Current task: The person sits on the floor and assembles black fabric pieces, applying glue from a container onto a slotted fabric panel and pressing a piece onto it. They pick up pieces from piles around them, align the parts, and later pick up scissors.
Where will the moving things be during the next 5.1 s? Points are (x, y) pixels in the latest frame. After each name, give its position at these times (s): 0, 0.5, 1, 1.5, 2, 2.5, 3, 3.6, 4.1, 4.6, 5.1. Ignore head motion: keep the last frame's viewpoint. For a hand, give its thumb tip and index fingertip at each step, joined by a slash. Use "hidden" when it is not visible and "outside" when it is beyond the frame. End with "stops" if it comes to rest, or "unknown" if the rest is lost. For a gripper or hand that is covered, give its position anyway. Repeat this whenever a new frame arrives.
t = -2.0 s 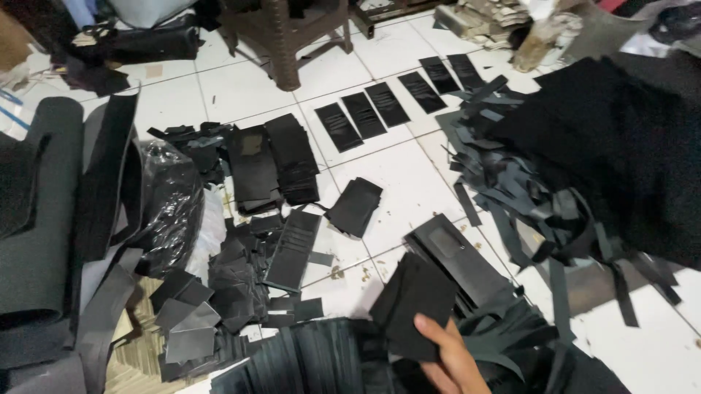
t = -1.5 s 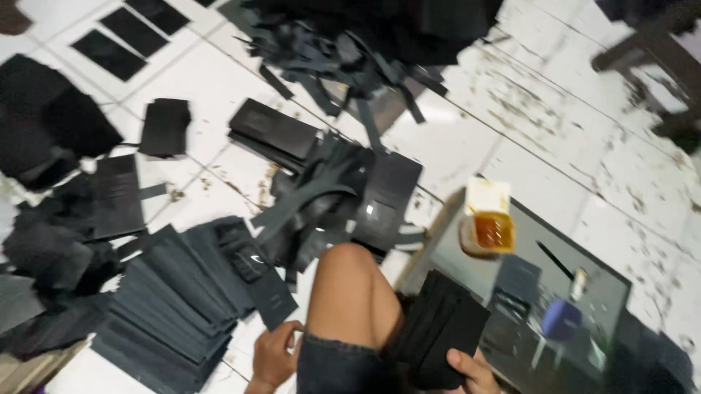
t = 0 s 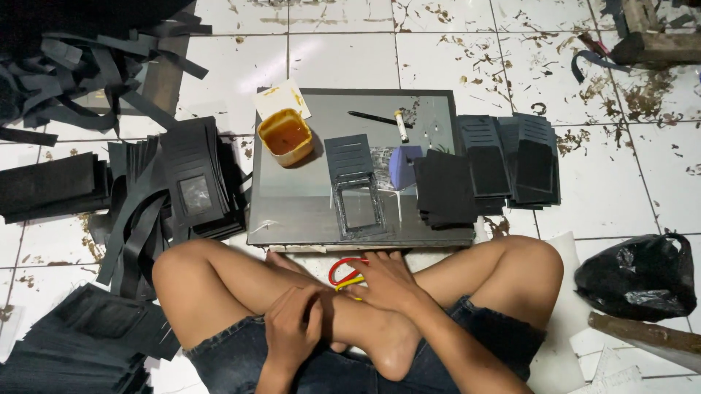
black fabric rectangle: hidden hidden hidden hidden (456, 187) (392, 272) (459, 268) (482, 278) (457, 275) (422, 266) (408, 285)
black fabric rectangle: hidden hidden hidden hidden hidden hidden (389, 283) (439, 199) (444, 198) stops
left hand: (319, 302)/(321, 288) (323, 296)/(325, 281) (332, 293)/(333, 284) (335, 292)/(335, 283) (348, 300)/(349, 292) (390, 297)/(393, 309) (370, 300)/(383, 298) (410, 215)/(399, 242) (424, 210)/(403, 236) (419, 285)/(418, 295) (402, 309)/(395, 314)
right hand: (352, 289)/(352, 263) (359, 276)/(362, 256) (422, 224)/(428, 208) (434, 212)/(438, 204) (465, 222)/(467, 211) (400, 322)/(409, 315) (492, 298)/(490, 289) (507, 309)/(508, 300) (485, 304)/(486, 300) (429, 296)/(437, 294) (424, 298)/(412, 306)

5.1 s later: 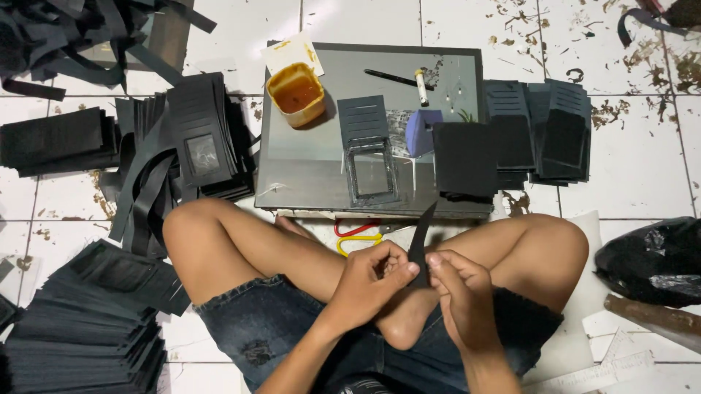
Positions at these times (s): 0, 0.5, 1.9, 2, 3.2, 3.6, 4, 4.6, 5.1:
black fabric rectangle: (421, 247) (418, 258) (353, 243) (351, 241) (397, 242) (395, 243) (383, 231) (382, 186) (382, 188)
left hand: (413, 270)/(405, 275) (410, 275)/(400, 283) (331, 251)/(341, 259) (331, 250)/(341, 258) (358, 273)/(356, 264) (363, 255)/(364, 246) (355, 246)/(358, 245) (355, 198)/(359, 205) (360, 199)/(356, 209)
right hand: (437, 261)/(423, 268) (425, 272)/(416, 271) (435, 218)/(439, 203) (401, 227)/(410, 196) (402, 252)/(394, 239) (404, 249)/(393, 235) (408, 241)/(404, 233) (405, 190)/(407, 192) (404, 184)/(406, 196)

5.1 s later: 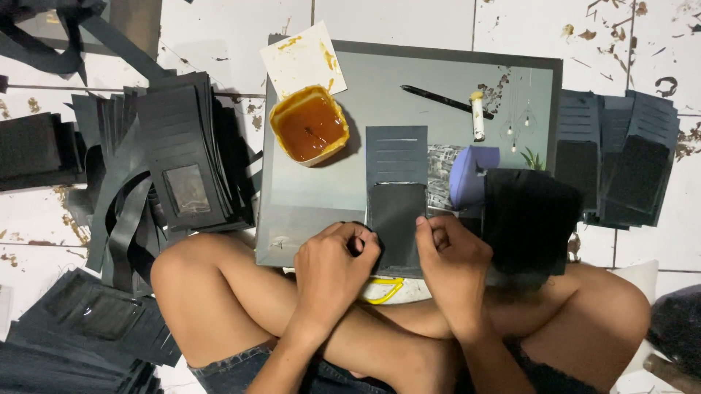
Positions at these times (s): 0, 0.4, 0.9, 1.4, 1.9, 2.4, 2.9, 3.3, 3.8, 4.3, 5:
black fabric rectangle: (396, 225) (397, 226) (396, 225) (397, 222) (398, 221) (394, 221) (381, 214) (390, 209) (390, 212) (382, 207) (382, 210)
left hand: (370, 238)/(365, 249) (372, 235)/(364, 245) (373, 236)/(363, 244) (375, 236)/(364, 243) (372, 235)/(372, 199) (341, 216)/(372, 189) (339, 201)/(367, 188) (343, 199)/(372, 187) (345, 199)/(369, 186) (361, 207)/(366, 183) (341, 197)/(357, 181)
right hand: (424, 222)/(425, 235) (423, 223)/(427, 237) (422, 222)/(427, 237) (420, 221)/(431, 232) (420, 216)/(414, 200) (425, 223)/(415, 200) (375, 252)/(367, 196) (375, 289)/(363, 235) (397, 298)/(381, 242) (378, 223)/(391, 180) (389, 213)/(400, 175)

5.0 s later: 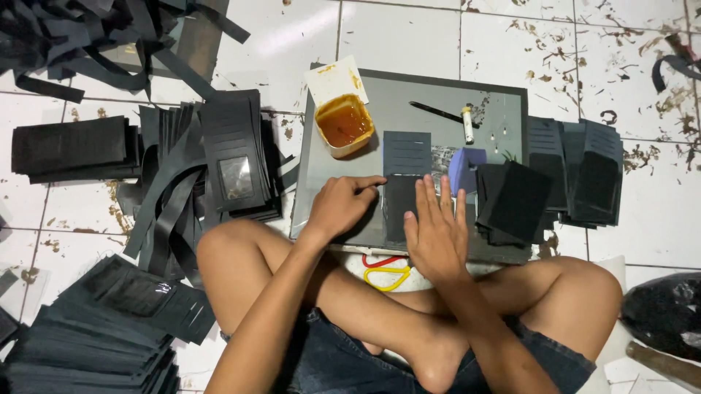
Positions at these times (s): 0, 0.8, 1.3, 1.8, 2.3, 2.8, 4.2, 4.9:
black fabric rectangle: (403, 208) (390, 209) (399, 205) (401, 206) (399, 209) (392, 221) (396, 206) (394, 211)
slotted dark wallet panel: (407, 185) (407, 185) (407, 185) (407, 185) (400, 186) (394, 167) (398, 184) (397, 196)
left hand: (370, 193)/(382, 181) (368, 191)/(380, 184) (368, 192)/(380, 185) (380, 195)/(382, 179) (385, 199)/(387, 180) (400, 191)/(407, 180) (392, 188)/(389, 185) (370, 207)/(386, 195)
right hand: (408, 212)/(419, 180) (379, 234)/(381, 194) (377, 283)/(378, 232) (400, 280)/(399, 236) (403, 222)/(408, 190) (404, 221)/(406, 194) (374, 262)/(380, 227) (412, 278)/(415, 260)

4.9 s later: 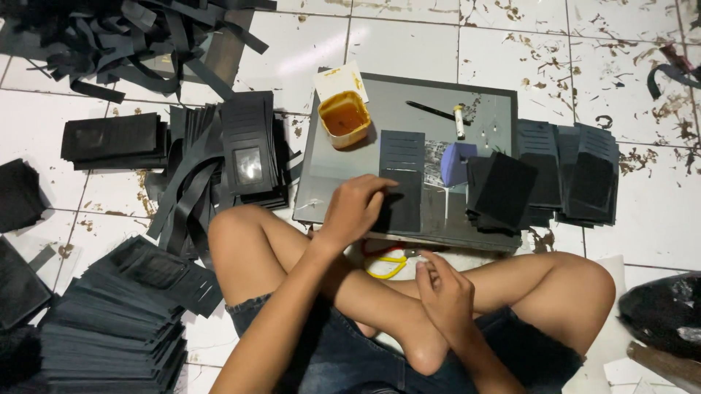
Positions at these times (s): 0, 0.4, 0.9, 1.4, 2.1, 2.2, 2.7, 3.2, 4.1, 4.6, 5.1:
black fabric rectangle: (401, 201) (405, 218) hidden hidden hidden hidden hidden hidden hidden hidden hidden
slotted dark wallet panel: (401, 183) (401, 200) (391, 230) (398, 279) (434, 296) (438, 292) (451, 295) (448, 300) (431, 303) stops
left hand: (378, 198)/(393, 186) (376, 259)/(391, 224) (369, 254)/(386, 240) (379, 280)/(398, 260) (406, 294)/(416, 284) (411, 297)/(421, 287) (425, 308)/(432, 283) (433, 313)/(434, 316) (426, 306)/(430, 291) (422, 304)/(427, 297) (423, 307)/(428, 302)
right hand: (419, 268)/(422, 251) (422, 254)/(433, 232) (409, 291)/(410, 279) (430, 306)/(428, 277) (460, 309)/(453, 285) (461, 314)/(457, 288) (471, 316)/(466, 291) (465, 305)/(458, 301) (476, 308)/(470, 302) (473, 310)/(463, 334) (454, 298)/(442, 309)

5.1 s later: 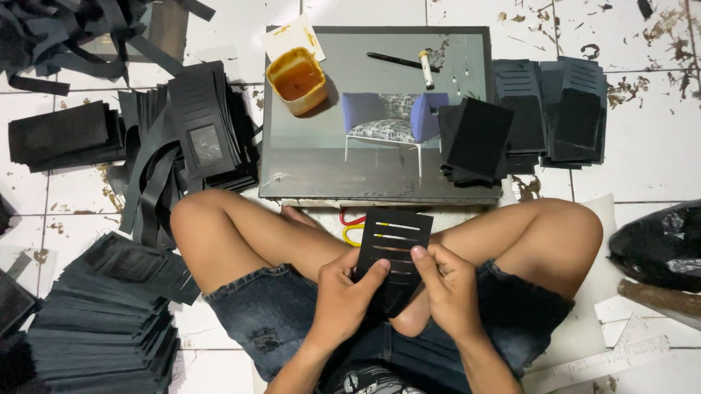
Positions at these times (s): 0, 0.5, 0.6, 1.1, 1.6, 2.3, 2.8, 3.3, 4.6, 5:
left hand: (383, 267)/(390, 261) (383, 269)/(389, 262) (386, 271)/(391, 265) (385, 270)/(390, 262) (390, 274)/(387, 249) (391, 272)/(386, 249) (384, 269)/(380, 245) (394, 274)/(387, 247) (386, 271)/(379, 235) (376, 259)/(369, 226)
right hand: (417, 254)/(407, 266) (422, 267)/(417, 288) (418, 269)/(415, 286) (432, 266)/(414, 272) (414, 288)/(408, 282) (435, 251)/(419, 277) (443, 255)/(437, 287) (408, 274)/(410, 291) (413, 266)/(419, 286) (436, 252)/(417, 268)

